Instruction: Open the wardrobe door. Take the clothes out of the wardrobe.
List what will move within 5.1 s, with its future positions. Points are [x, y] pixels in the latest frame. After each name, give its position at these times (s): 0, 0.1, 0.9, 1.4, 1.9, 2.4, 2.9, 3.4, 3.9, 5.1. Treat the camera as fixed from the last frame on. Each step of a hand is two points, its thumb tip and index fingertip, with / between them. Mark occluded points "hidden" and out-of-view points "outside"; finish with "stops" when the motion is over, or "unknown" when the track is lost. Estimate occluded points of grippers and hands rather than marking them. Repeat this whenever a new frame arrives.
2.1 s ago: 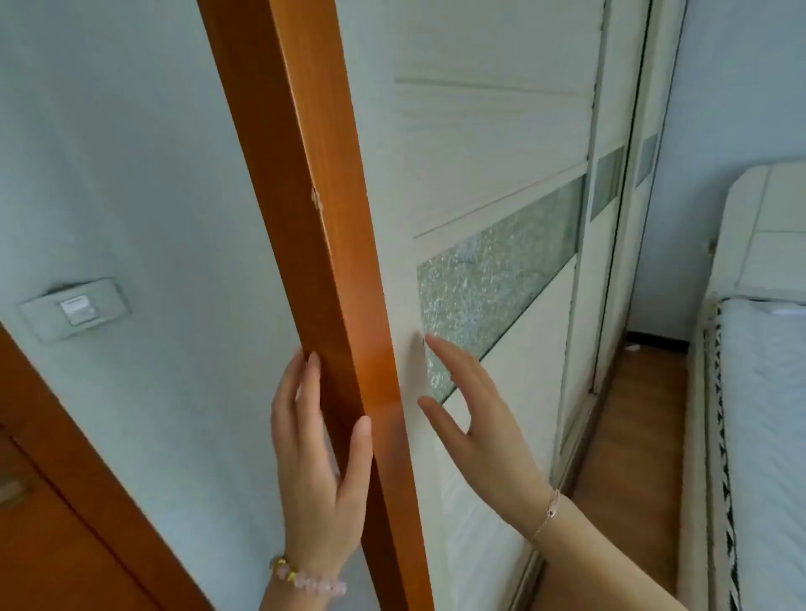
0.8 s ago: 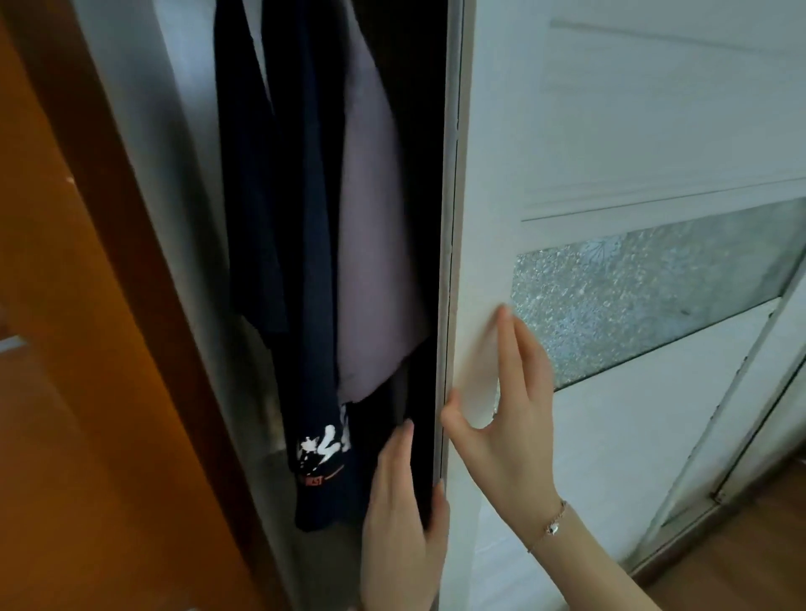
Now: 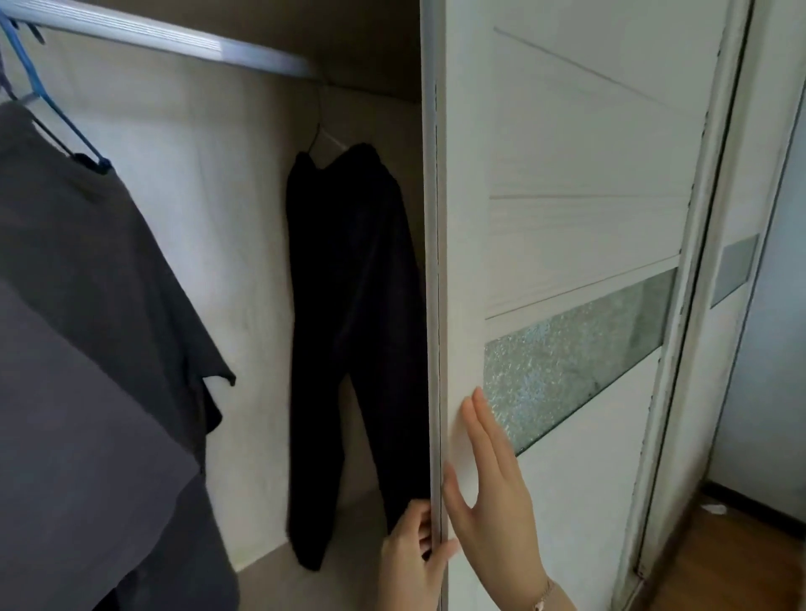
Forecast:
white sliding wardrobe door: [567, 353] [581, 347] [632, 318] [590, 293] hidden hidden hidden hidden hidden hidden
grey T-shirt on blue hanger: [101, 391] [101, 391] [101, 391] [101, 391] [101, 391] [137, 291] [152, 269] [155, 265] [232, 418] [222, 590]
black trousers on purple hanger: [353, 315] [353, 315] [353, 315] [353, 315] [353, 315] [341, 260] [355, 254] [362, 253] [366, 296] [386, 475]
left hand: [457, 545]/[450, 514] [470, 535]/[464, 505] [563, 447]/[551, 434] [462, 389]/[475, 379] [94, 101]/[66, 48] [63, 152]/[51, 157] [113, 139]/[122, 133] [138, 155]/[177, 142] [219, 367]/[240, 344] [245, 502]/[239, 454]
right hand: [441, 467]/[458, 394] [455, 456]/[474, 386] [533, 393]/[580, 336] [472, 293]/[469, 266] [329, 167]/[337, 141] [314, 178]/[306, 180] [326, 177]/[318, 173] [327, 149]/[318, 137] [334, 165]/[334, 161] [367, 433]/[332, 404]

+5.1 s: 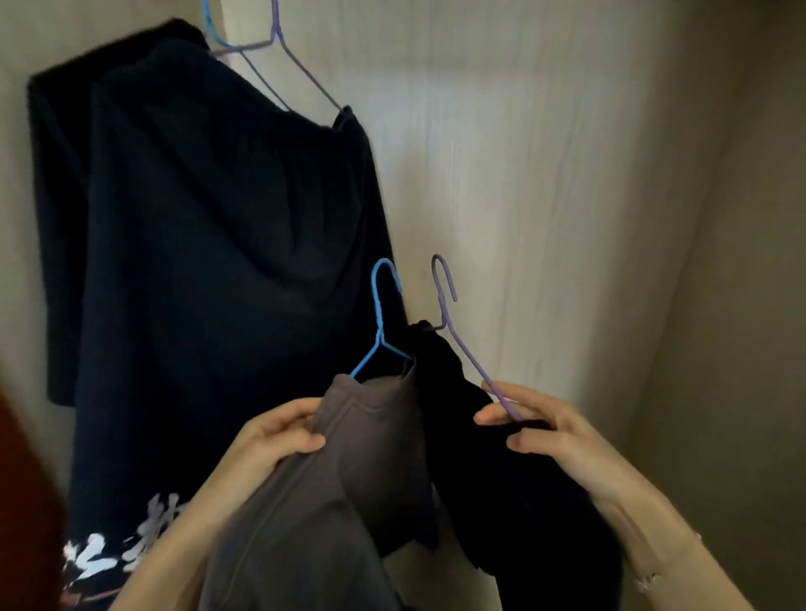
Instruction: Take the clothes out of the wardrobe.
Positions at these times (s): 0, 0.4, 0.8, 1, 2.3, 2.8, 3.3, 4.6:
grey T-shirt on blue hanger: [327, 517] outside hidden hidden hidden hidden hidden hidden
black trousers on purple hanger: [523, 504] outside outside outside hidden hidden hidden hidden
right hand: [505, 450]/[475, 397] outside unknown

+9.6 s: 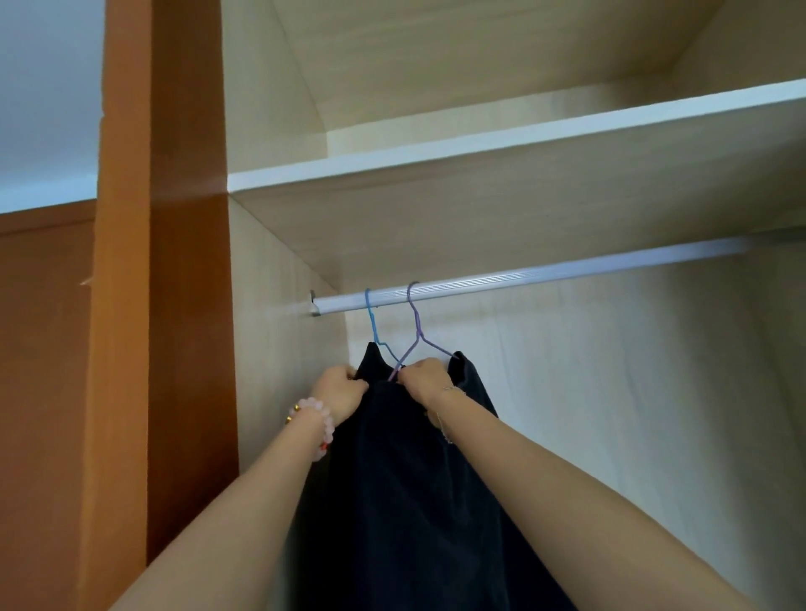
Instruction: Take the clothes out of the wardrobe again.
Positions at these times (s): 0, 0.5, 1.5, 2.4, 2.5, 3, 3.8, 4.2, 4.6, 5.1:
navy shorts on purple hanger: [428, 504] [447, 497] [575, 562] hidden hidden hidden hidden hidden hidden hidden
black Li-Ning T-shirt on blue hanger: [334, 498] [354, 491] [398, 574] hidden hidden hidden hidden hidden hidden hidden
left hand: [364, 386]/[367, 391] [364, 373]/[366, 374] [384, 452]/[393, 461] unknown
right hand: [405, 381]/[403, 389] [417, 365]/[413, 365] [543, 399]/[539, 416] unknown

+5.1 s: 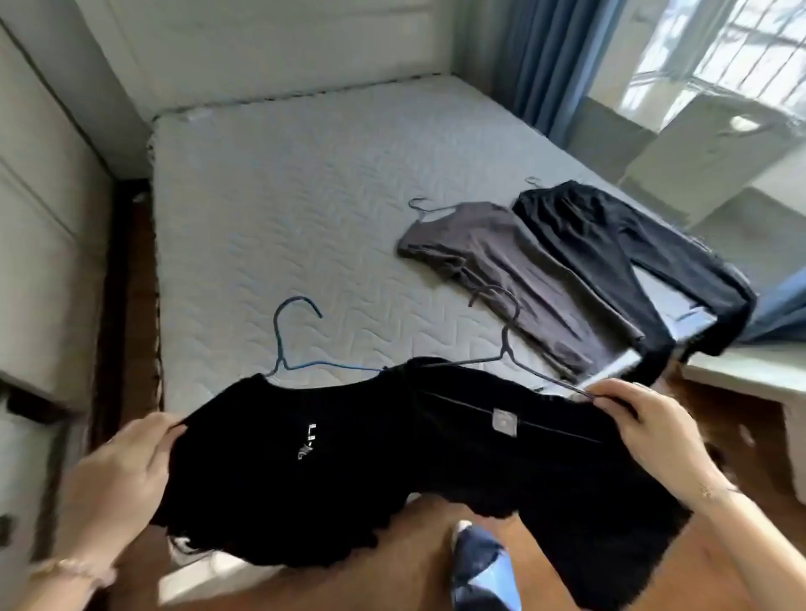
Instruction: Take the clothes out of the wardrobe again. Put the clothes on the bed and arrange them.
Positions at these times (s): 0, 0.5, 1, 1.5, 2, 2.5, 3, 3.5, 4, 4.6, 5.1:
navy shorts on purple hanger: [548, 479] [460, 350] [388, 313] [397, 325] [397, 325] [394, 338] [409, 333] [427, 344] [427, 331] [425, 338] [430, 343]
black Li-Ning T-shirt on blue hanger: [290, 472] [253, 437] [245, 394] [250, 424] stops
left hand: [166, 426]/[187, 419] [143, 328]/[145, 332] [189, 273]/[172, 264] [304, 378]/[309, 373] [395, 410]/[398, 409] [454, 380]/[448, 388] [489, 367]/[488, 374] [480, 383]/[475, 386] [356, 408]/[334, 409] [353, 418]/[358, 421] [368, 454]/[369, 458]
right hand: [598, 412]/[576, 409] [464, 264]/[456, 269] [374, 221]/[370, 209] [443, 335]/[430, 334] [505, 359]/[501, 359] [517, 337]/[519, 338] [547, 313]/[546, 317] [543, 309]/[548, 310] [438, 398]/[440, 399] [438, 415]/[438, 419] [454, 443]/[456, 444]

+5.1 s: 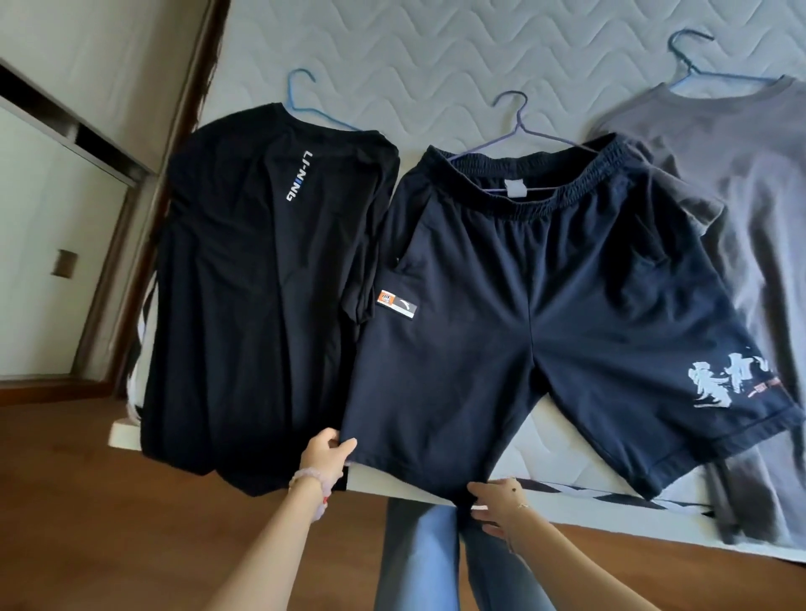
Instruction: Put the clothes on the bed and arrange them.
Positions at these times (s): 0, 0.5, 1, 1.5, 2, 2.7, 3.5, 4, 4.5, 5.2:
black Li-Ning T-shirt on blue hanger: [264, 296] [264, 296] [283, 298] [240, 309] [274, 364] [271, 317] [262, 306] [284, 317] [250, 310] [256, 309]
left hand: [353, 442]/[351, 448] [253, 474]/[258, 467] [160, 434]/[152, 432] [68, 432]/[78, 422] [81, 482]/[81, 468] [118, 315]/[133, 313] [112, 219]/[118, 219] [217, 263]/[229, 253] [285, 245]/[287, 233] [315, 193]/[319, 194]
right hand: [473, 493]/[475, 495] [418, 484]/[407, 482] [348, 477]/[354, 474] [330, 496]/[314, 506] [423, 514]/[426, 524] [335, 393]/[341, 383] [314, 308]/[329, 288] [375, 302]/[390, 291] [327, 309]/[335, 295] [337, 316]/[357, 299]

